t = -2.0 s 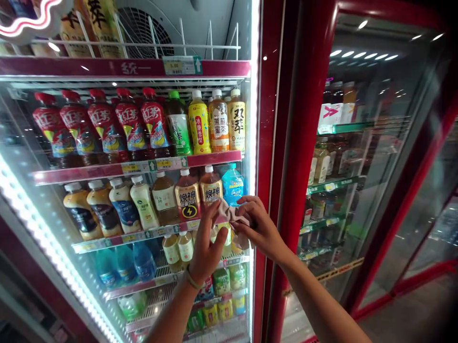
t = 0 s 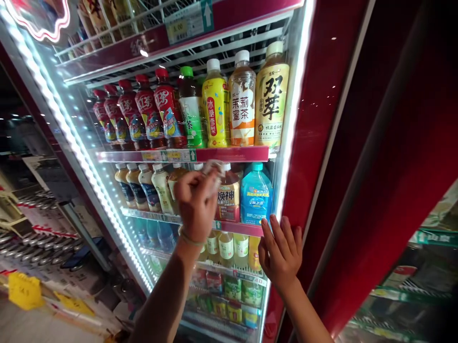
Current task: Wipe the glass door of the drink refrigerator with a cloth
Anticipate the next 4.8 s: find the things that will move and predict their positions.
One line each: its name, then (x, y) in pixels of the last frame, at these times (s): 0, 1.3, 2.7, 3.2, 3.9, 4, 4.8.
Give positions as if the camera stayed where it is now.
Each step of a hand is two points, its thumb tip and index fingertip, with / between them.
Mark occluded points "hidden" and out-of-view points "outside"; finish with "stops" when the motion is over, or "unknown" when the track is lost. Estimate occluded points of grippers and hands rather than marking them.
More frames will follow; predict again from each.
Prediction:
small pale cloth: (213, 172) (235, 197) (237, 205) (256, 197) (248, 190) (248, 216) (257, 173)
left hand: (217, 188)/(222, 176) (233, 197)/(239, 193) (185, 206)/(179, 190) (184, 205)/(174, 190) stops
right hand: (265, 237)/(263, 222) (270, 243)/(264, 228) (245, 220)/(226, 206) (254, 215)/(237, 201) (258, 214)/(241, 199) (259, 230)/(241, 220) (248, 197)/(244, 174)

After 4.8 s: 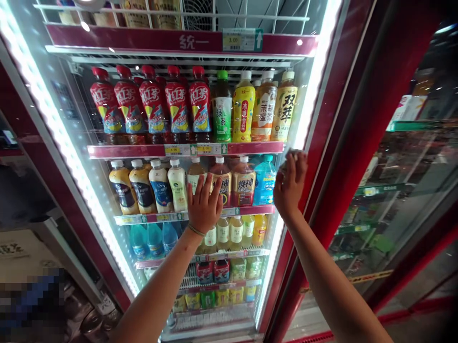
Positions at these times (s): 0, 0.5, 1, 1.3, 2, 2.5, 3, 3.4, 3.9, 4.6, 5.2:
small pale cloth: (293, 157) (282, 159) (273, 166) (268, 170) (232, 168) (230, 177) (239, 167) (247, 159) (258, 148) (279, 153) (303, 162)
left hand: (220, 196)/(221, 179) (196, 184)/(203, 166) (192, 173)/(193, 150) (192, 173)/(193, 150) (191, 176)/(191, 155) stops
right hand: (279, 177)/(287, 158) (272, 176)/(270, 162) unknown

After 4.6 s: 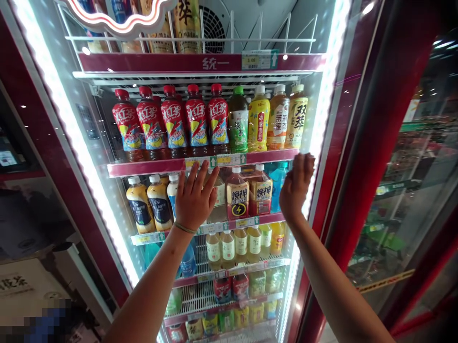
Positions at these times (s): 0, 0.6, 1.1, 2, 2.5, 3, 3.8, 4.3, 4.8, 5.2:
small pale cloth: (302, 161) (325, 168) (239, 201) (247, 219) (254, 175) (233, 171) (214, 172) hidden hidden hidden
left hand: (215, 188)/(219, 168) (214, 188)/(219, 169) (214, 190)/(218, 171) (215, 214)/(215, 198) (200, 228)/(204, 214) (180, 237)/(181, 223) (126, 204)/(140, 195) (127, 210)/(140, 200) (123, 209)/(136, 202) (117, 208)/(132, 202)
right hand: (290, 177)/(301, 156) (314, 177)/(321, 157) (238, 215)/(235, 201) (245, 234)/(239, 223) (246, 196)/(246, 179) (229, 192)/(221, 176) (212, 186)/(209, 169) (208, 191)/(199, 173) (193, 198)/(177, 182) (192, 210)/(171, 201)

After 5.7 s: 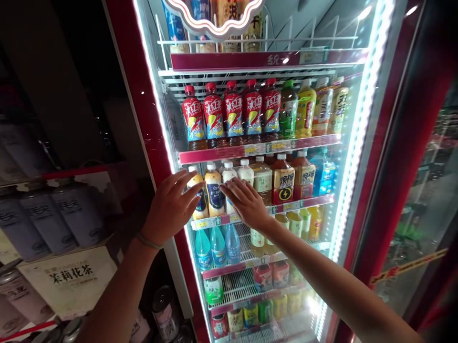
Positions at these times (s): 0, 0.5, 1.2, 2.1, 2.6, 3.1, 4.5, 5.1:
small pale cloth: hidden (223, 174) (194, 199) (210, 206) (218, 209) (246, 172) hidden (302, 172)
left hand: (196, 196)/(205, 184) (187, 191)/(199, 176) (164, 189)/(175, 175) (166, 199)/(179, 182) (199, 196)/(207, 180) (215, 199)/(221, 178) (251, 197)/(255, 180) (252, 196)/(254, 180)
right hand: (237, 194)/(228, 182) (227, 188)/(217, 175) (205, 206)/(183, 199) (200, 234)/(180, 231) (224, 217)/(212, 208) (241, 189)/(239, 172) (306, 200)/(306, 186) (289, 190)/(300, 171)

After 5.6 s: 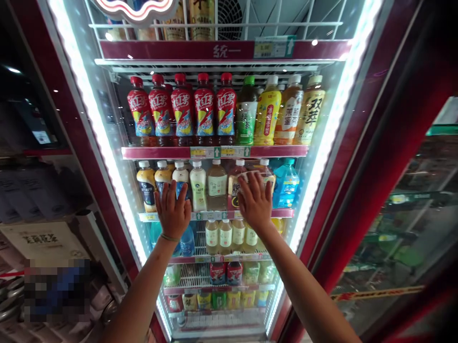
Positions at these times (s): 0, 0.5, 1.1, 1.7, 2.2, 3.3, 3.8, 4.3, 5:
small pale cloth: (250, 178) (332, 176) (230, 168) (333, 166) (239, 164) (246, 157) (181, 170) (181, 187) (181, 206)
left hand: (188, 200)/(186, 185) (214, 198)/(214, 182) (212, 198)/(213, 183) (213, 199)/(214, 184) (213, 199)/(212, 183) (201, 203)/(200, 187) (158, 202)/(150, 186) stops
right hand: (239, 195)/(240, 179) (310, 187)/(328, 168) (230, 184)/(222, 167) (315, 177)/(332, 156) (233, 181)/(233, 163) (236, 175)/(240, 153) (186, 184)/(172, 167) (190, 199)/(180, 185) (183, 217)/(172, 204)

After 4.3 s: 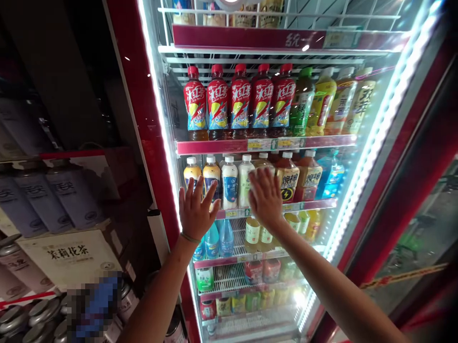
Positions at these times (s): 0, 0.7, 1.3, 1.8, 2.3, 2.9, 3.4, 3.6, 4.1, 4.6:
small pale cloth: (247, 180) (241, 201) (306, 148) (336, 175) (359, 195) (398, 144) (356, 214) (358, 207) (348, 204) (343, 205)
left hand: (218, 199)/(216, 182) (218, 200)/(216, 182) (264, 199)/(272, 181) (303, 194)/(318, 175) (333, 197)/(349, 181) (328, 197)/(345, 181) stops
right hand: (250, 194)/(252, 177) (240, 213)/(236, 199) (293, 170)/(300, 147) (330, 171)/(327, 154) (346, 207)/(349, 193) (375, 163)/(395, 142) (351, 227)/(357, 215) (356, 221)/(357, 207) (353, 217)/(348, 204) (351, 220)/(346, 206)

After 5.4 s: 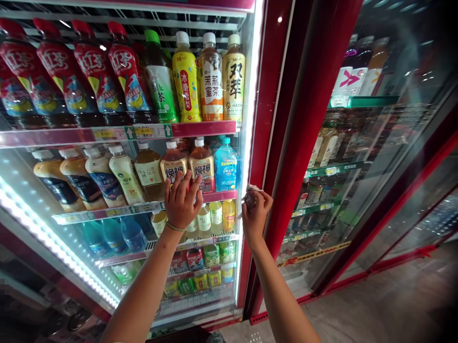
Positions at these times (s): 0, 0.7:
small pale cloth: (251, 194) (219, 207)
right hand: (245, 206)/(246, 194) (219, 221)/(212, 208)

